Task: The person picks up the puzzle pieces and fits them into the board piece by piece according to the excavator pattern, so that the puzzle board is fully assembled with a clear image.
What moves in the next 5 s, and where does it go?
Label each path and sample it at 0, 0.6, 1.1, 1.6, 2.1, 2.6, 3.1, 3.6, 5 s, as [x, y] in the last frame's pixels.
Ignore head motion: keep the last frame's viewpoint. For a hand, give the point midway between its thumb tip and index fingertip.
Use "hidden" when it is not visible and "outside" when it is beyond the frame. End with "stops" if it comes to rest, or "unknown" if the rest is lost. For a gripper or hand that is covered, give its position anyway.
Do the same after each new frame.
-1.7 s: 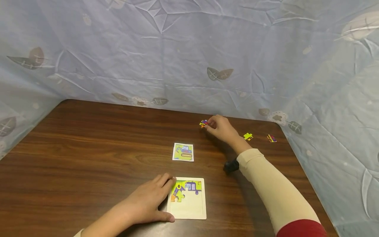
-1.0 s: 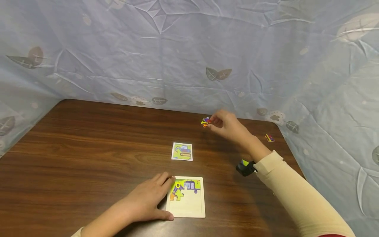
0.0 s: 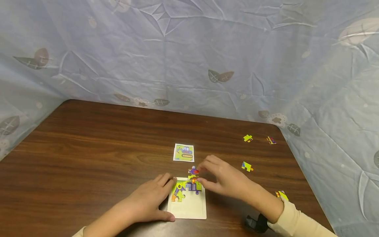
purple and red center puzzle piece: [193, 175] [189, 195] stops
right hand: [197, 176] [193, 196] [191, 196] [187, 196] [187, 198] [187, 198] [212, 171] [268, 143] [273, 137]

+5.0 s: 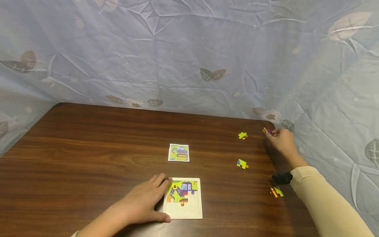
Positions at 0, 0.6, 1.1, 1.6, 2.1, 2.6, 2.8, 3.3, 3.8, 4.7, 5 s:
purple puzzle piece with yellow-black stripe: [268, 132] [267, 129] [244, 141] [220, 164] [204, 185] [193, 198] [191, 198] [190, 198] [190, 196] stops
right hand: [268, 134] [266, 132] [246, 145] [222, 166] [207, 186] [196, 201] [194, 201] [194, 200] [195, 198] [190, 197] [190, 200]

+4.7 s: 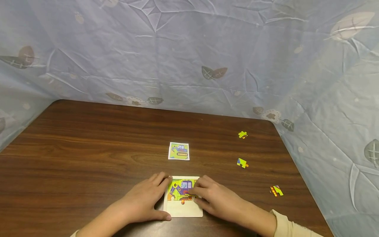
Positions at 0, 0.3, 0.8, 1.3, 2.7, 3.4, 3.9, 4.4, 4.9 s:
green puzzle piece with blue corner: [242, 163] [242, 163] [242, 163] [242, 163] [240, 162] [241, 160] [241, 160] [241, 161] [246, 153]
right hand: [190, 195] [191, 198] [192, 198] [192, 197] [235, 166] [240, 162] [241, 162] [241, 163] [248, 155]

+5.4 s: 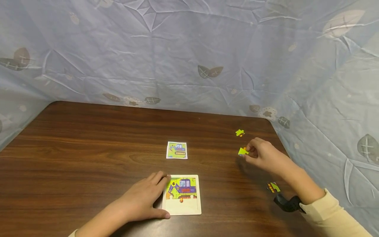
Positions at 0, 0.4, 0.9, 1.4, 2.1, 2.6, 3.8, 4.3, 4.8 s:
green puzzle piece with blue corner: [243, 152] [229, 161] [206, 179] [186, 197] [172, 203] stops
right hand: [245, 155] [231, 163] [209, 181] [188, 197] [174, 203] [173, 202] [176, 191] [233, 139] [238, 135]

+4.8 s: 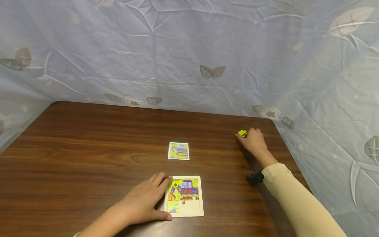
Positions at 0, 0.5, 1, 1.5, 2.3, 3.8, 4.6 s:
lime-green edge puzzle piece: [242, 133] [239, 131] [238, 134] [239, 134] [241, 130] [207, 166] [189, 203]
right hand: [241, 136] [237, 133] [238, 133] [239, 135] [243, 133] [209, 168] [192, 203]

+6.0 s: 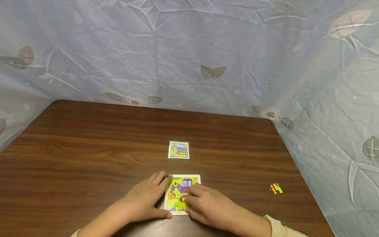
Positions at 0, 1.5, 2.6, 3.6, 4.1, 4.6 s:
green corner puzzle piece with orange track: [276, 188] [276, 188] [280, 192] [282, 193] [287, 183] [283, 182]
right hand: [186, 207] [209, 199] [279, 190] [281, 194] [286, 186] [282, 186]

